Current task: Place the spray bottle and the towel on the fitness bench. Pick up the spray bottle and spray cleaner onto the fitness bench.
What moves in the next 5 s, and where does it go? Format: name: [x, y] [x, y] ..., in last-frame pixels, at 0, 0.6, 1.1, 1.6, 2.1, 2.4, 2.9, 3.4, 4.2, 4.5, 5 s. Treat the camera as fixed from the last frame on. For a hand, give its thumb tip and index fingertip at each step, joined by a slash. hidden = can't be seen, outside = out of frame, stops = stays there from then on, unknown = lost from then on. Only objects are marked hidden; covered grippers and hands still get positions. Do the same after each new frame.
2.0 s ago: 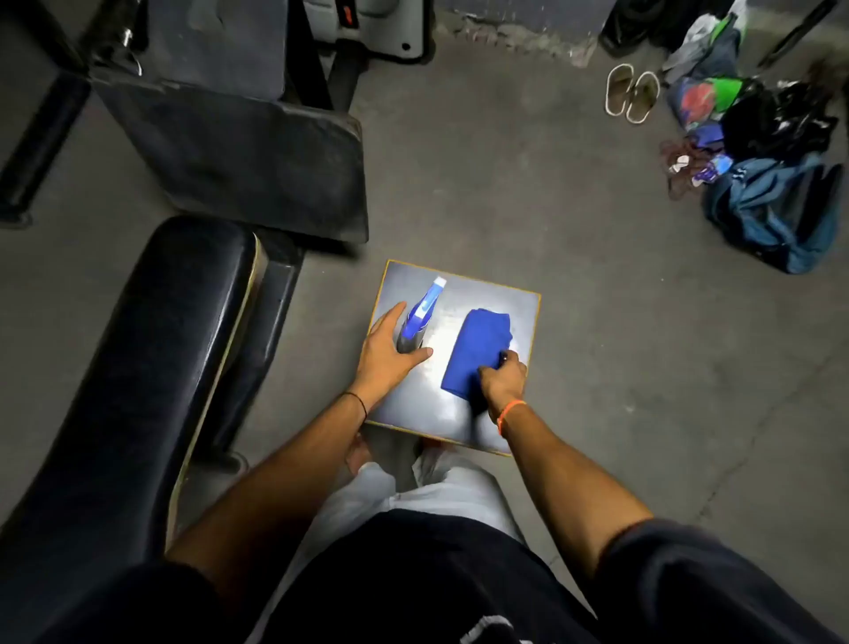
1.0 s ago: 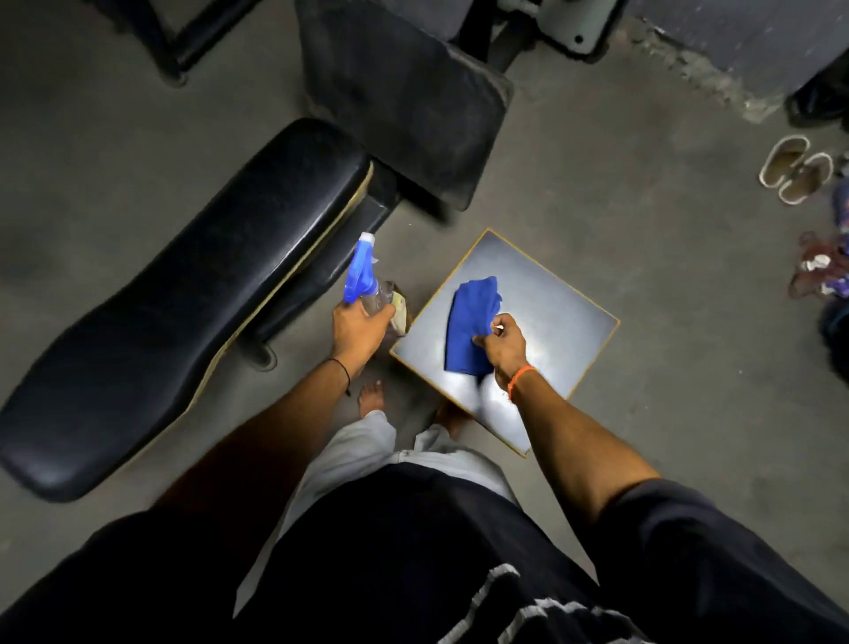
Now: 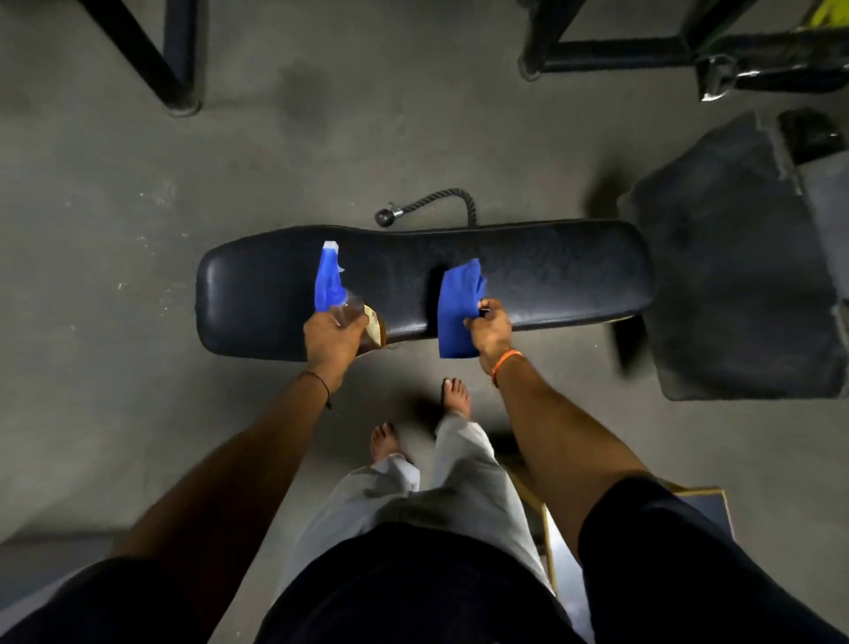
clear spray bottle with blue trigger head: [346, 304] [371, 273] [378, 273] [400, 278] [385, 289] [401, 279] [432, 328] [453, 367] [456, 373] [432, 380] [420, 334]
folded blue towel: [460, 309] [466, 273] stops
left hand: [362, 318]/[354, 318] [384, 279]/[383, 281] [391, 282]/[385, 283] [420, 302]/[399, 281] [401, 321]/[386, 289] [396, 327]/[388, 290] [378, 338]/[373, 316] [338, 347]/[324, 310] [326, 337]/[324, 308] [304, 334]/[301, 312] [303, 346]/[257, 312]
right hand: [471, 329]/[472, 314] [480, 301]/[490, 261] [464, 306]/[459, 280] [406, 276]/[405, 246] [382, 296]/[384, 258] [396, 283]/[403, 247] [425, 288]/[426, 284] [421, 326]/[427, 337] [424, 337]/[431, 348] [392, 349]/[404, 364] [397, 300]/[401, 311]

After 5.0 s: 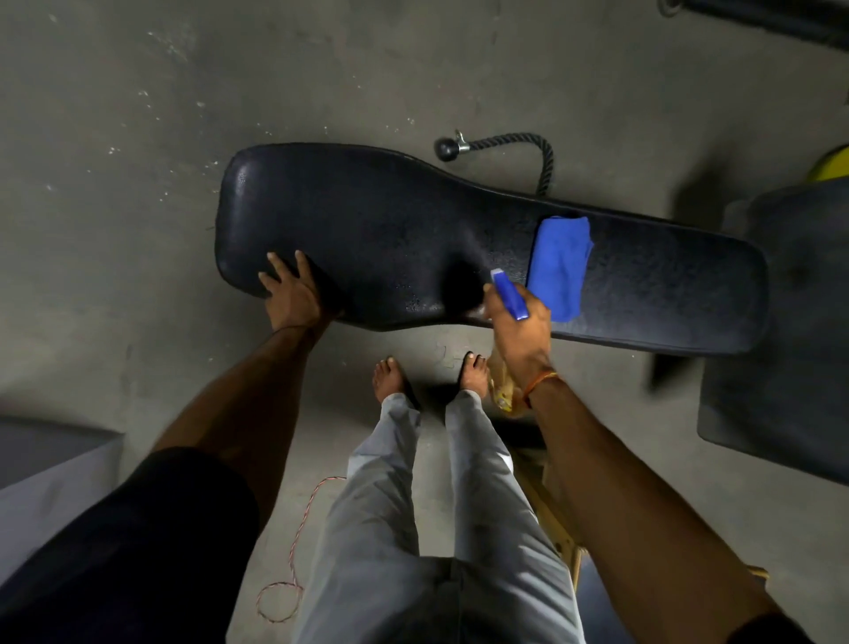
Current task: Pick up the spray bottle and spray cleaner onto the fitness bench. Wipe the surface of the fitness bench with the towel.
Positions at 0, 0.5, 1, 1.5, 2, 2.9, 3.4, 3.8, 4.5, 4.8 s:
clear spray bottle with blue trigger head: [508, 343] [465, 353] [407, 323] [423, 292] [462, 353] [624, 299] [658, 277] [660, 283] [695, 297] [695, 297]
left hand: [347, 310]/[297, 253] [281, 264]/[282, 255] [255, 291]/[244, 248] unknown
right hand: [489, 291]/[491, 306] [413, 319]/[425, 333] [347, 298]/[363, 311] [375, 239]/[383, 260] [408, 308]/[417, 320] [652, 281]/[668, 271] [679, 261]/[705, 255] [627, 305]/[663, 283] [564, 298]/[565, 289] [533, 246]/[556, 220]

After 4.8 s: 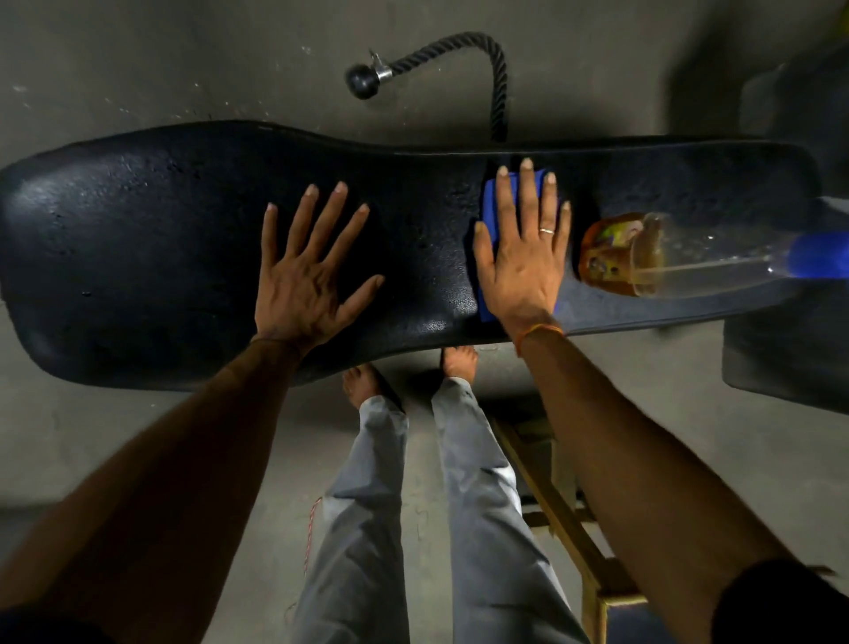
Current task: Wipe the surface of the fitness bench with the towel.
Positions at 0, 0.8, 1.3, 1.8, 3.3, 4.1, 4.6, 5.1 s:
folded blue towel: [519, 243] [480, 248] [461, 258] [431, 278] [326, 243] [310, 299] [229, 164] [203, 183]
left hand: [373, 277]/[356, 207] [368, 272]/[351, 206] [367, 271]/[351, 206] [327, 264]/[301, 201] [217, 269]/[158, 207] [164, 277]/[110, 217] [131, 280]/[63, 225] [126, 281]/[64, 228]
right hand: [482, 225]/[510, 177] [444, 254]/[456, 200] [422, 256]/[430, 203] [396, 282]/[398, 227] [291, 258]/[288, 200] [273, 303]/[273, 250] [175, 144]/[178, 82] [154, 177]/[146, 114]

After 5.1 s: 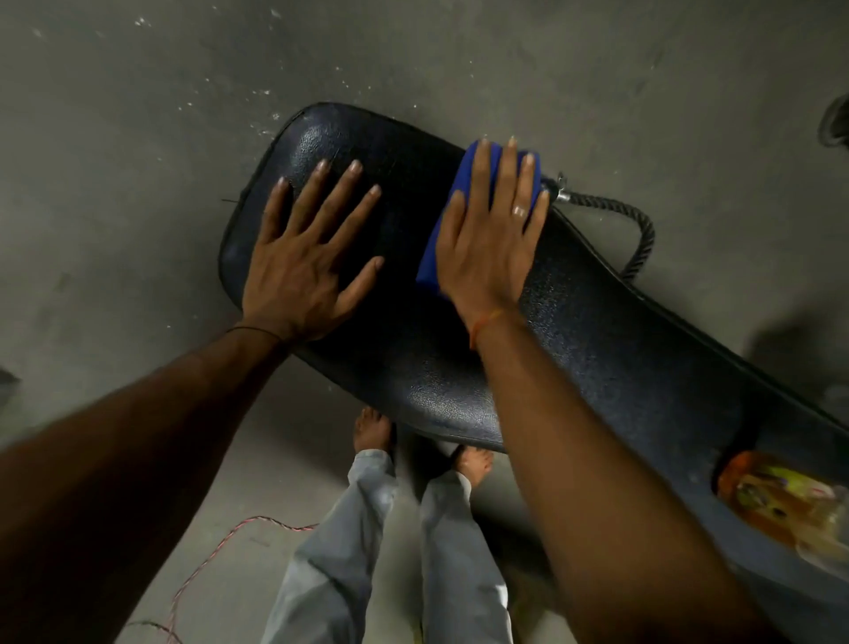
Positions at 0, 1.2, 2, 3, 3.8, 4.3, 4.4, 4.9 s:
folded blue towel: [479, 219] [413, 181] [382, 212] [376, 232] [311, 301] [276, 279] [285, 238] [287, 250]
left hand: [375, 259]/[366, 186] [316, 227]/[315, 161] [317, 221]/[318, 159] [367, 206]/[362, 142] [349, 298]/[327, 229] [308, 272]/[289, 209] [320, 217]/[296, 155] [327, 252]/[306, 180]
right hand: [467, 198]/[497, 150] [396, 167]/[422, 113] [361, 201]/[383, 148] [451, 237]/[471, 192] [453, 236]/[473, 191] [447, 237]/[472, 190] stops

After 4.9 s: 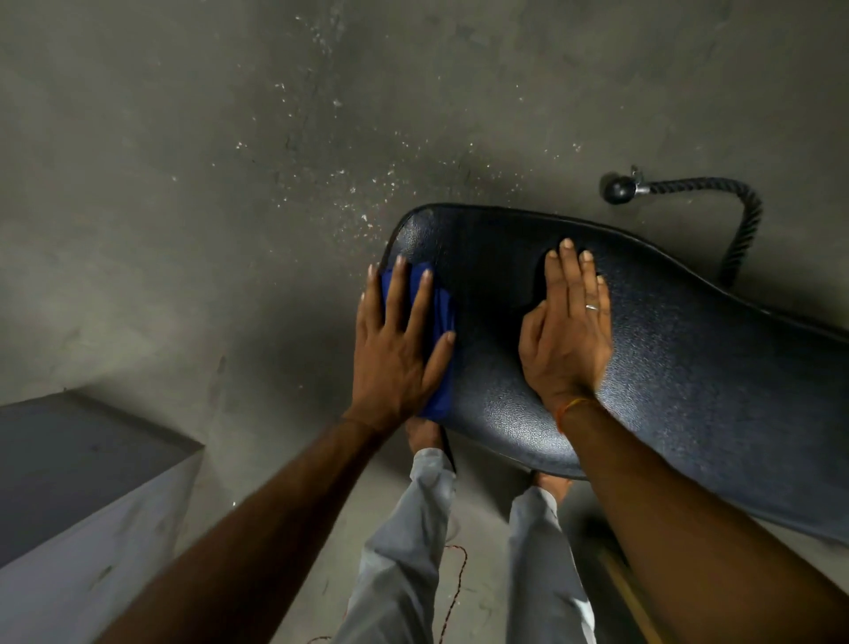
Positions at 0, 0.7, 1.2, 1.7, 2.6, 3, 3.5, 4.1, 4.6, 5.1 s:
folded blue towel: [414, 340] [446, 272] [418, 335] [436, 274] [481, 359] [507, 364] [539, 305] [576, 371] [618, 310] [652, 297]
left hand: [446, 335]/[418, 278] [485, 271]/[481, 211] [452, 340]/[435, 278] [474, 289]/[451, 227] [516, 369]/[515, 307] [539, 382]/[533, 321] [572, 328]/[569, 267] [606, 398]/[603, 339] [651, 335]/[644, 273] [690, 310]/[690, 250]
right hand: [546, 303]/[562, 253] [545, 305]/[561, 253] [547, 302]/[561, 256] [547, 305]/[564, 252] [602, 348]/[632, 302] [612, 350]/[631, 304] [617, 351]/[627, 305] [678, 371]/[713, 324] [688, 370]/[715, 323] [696, 372]/[726, 326]

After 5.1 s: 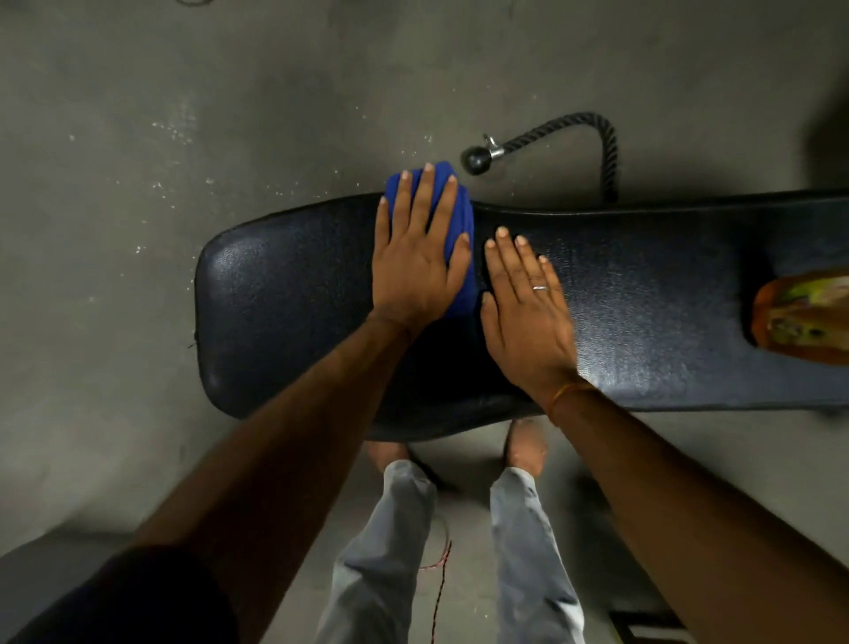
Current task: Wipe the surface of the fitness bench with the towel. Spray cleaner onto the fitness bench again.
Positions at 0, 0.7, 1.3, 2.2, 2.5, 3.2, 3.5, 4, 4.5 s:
clear spray bottle with blue trigger head: [813, 316] [813, 316] [813, 316] [813, 316] [813, 316] [832, 254] [748, 345] [580, 464] [622, 432]
folded blue towel: [428, 239] [479, 247] [526, 240] [499, 305] stops
left hand: [461, 237]/[441, 186] [508, 251]/[485, 198] [554, 242]/[529, 192] [528, 313]/[520, 248] [573, 352]/[574, 255] [573, 349]/[577, 263] [568, 352]/[568, 273] [573, 352]/[574, 256] [569, 352]/[592, 248]
right hand: [490, 291]/[498, 239] [550, 295]/[583, 235] [633, 284]/[645, 237] [632, 302]/[647, 246] [666, 348]/[659, 310] outside outside [680, 450]/[650, 483] [766, 431]/[727, 463]

